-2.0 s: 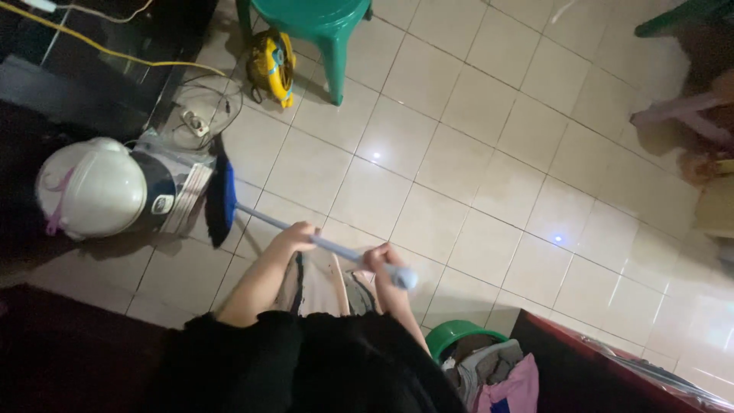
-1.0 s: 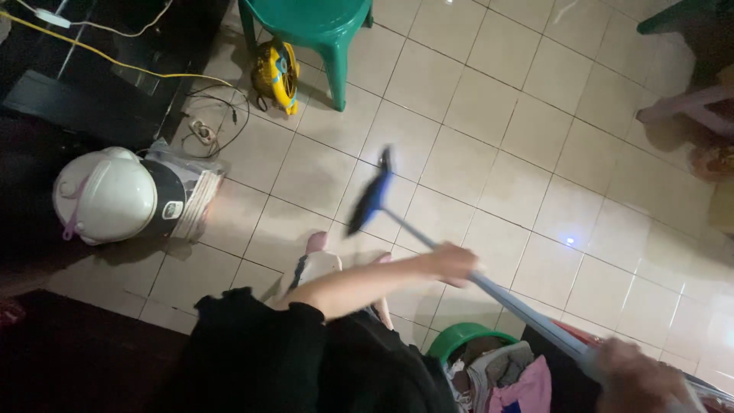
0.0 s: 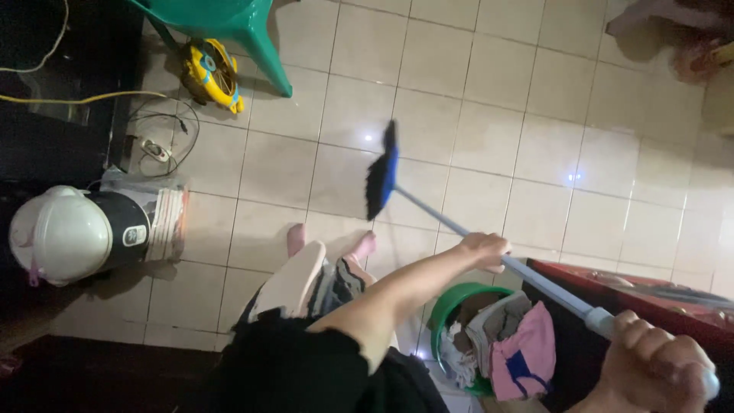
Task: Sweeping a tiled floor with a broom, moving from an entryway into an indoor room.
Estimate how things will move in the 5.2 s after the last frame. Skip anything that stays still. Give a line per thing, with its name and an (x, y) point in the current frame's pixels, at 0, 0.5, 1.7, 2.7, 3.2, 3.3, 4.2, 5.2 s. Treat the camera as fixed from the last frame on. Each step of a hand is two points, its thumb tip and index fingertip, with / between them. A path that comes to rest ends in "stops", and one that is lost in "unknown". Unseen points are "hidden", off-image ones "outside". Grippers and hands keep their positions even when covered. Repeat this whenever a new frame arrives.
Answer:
blue broom with black bristles: (445, 220) (345, 240) (434, 157) (609, 204) outside outside (602, 110) (574, 89)
left hand: (495, 267)/(497, 263) (381, 244)/(373, 242) (444, 200)/(443, 200) (580, 232)/(575, 236) (727, 281)/(718, 289) outside (607, 156)/(598, 151) (572, 127)/(555, 124)
right hand: (685, 362)/(651, 368) (505, 236)/(469, 253) (587, 217)/(561, 216) outside outside outside outside (693, 127)/(696, 121)

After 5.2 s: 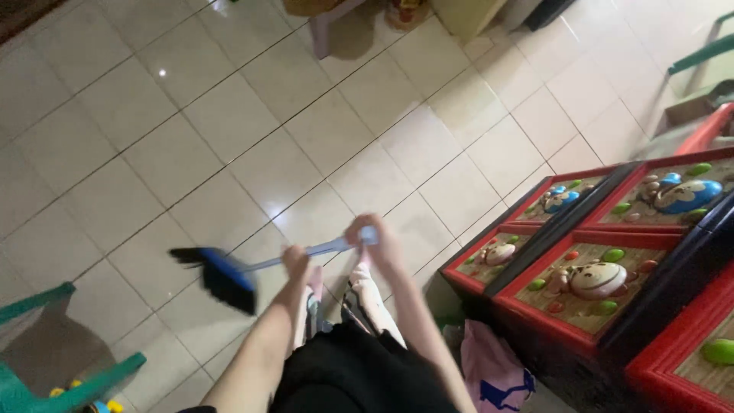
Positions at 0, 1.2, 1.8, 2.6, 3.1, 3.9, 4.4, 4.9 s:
blue broom with black bristles: (271, 263) (331, 210) (204, 223) (142, 186) (69, 295) (112, 288) (136, 276) (219, 254)
left hand: (322, 241)/(312, 245) (383, 198)/(383, 196) (291, 203)/(288, 193) (234, 167)/(235, 171) (171, 260)/(171, 262) (211, 266)/(211, 272) (231, 249)/(228, 257) (289, 232)/(293, 234)
right hand: (365, 237)/(363, 231) (467, 197)/(449, 210) (340, 140)/(348, 181) (214, 45)/(226, 104) (210, 192)/(211, 214) (176, 276)/(172, 315) (272, 236)/(262, 269) (280, 211)/(269, 239)

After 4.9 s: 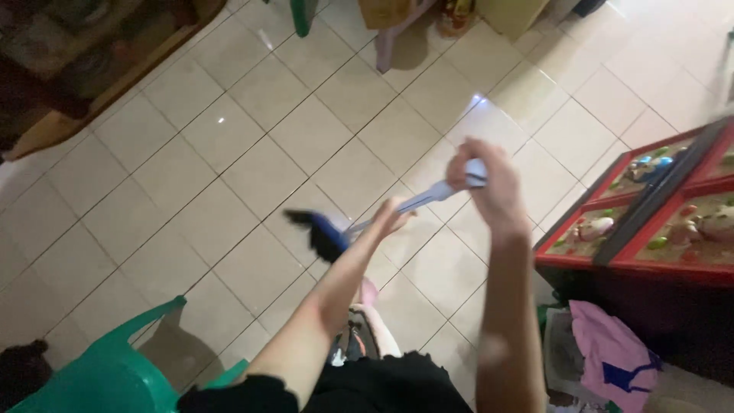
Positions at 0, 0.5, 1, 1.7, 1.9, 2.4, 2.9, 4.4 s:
blue broom with black bristles: (367, 224) (295, 233) (210, 233) (128, 229) (56, 269) (160, 145) (67, 241) (108, 226)
left hand: (406, 212)/(409, 215) (357, 232)/(358, 230) (281, 222)/(277, 231) (232, 208)/(233, 204) (158, 248)/(146, 241) (244, 133)/(248, 143) (170, 216)/(169, 218) (191, 234)/(187, 235)
right hand: (470, 144)/(461, 171) (436, 210)/(436, 219) (288, 208)/(288, 222) (239, 142)/(244, 168) (166, 217)/(169, 217) (208, 45)/(219, 73) (170, 121)/(182, 143) (180, 184)/(172, 199)

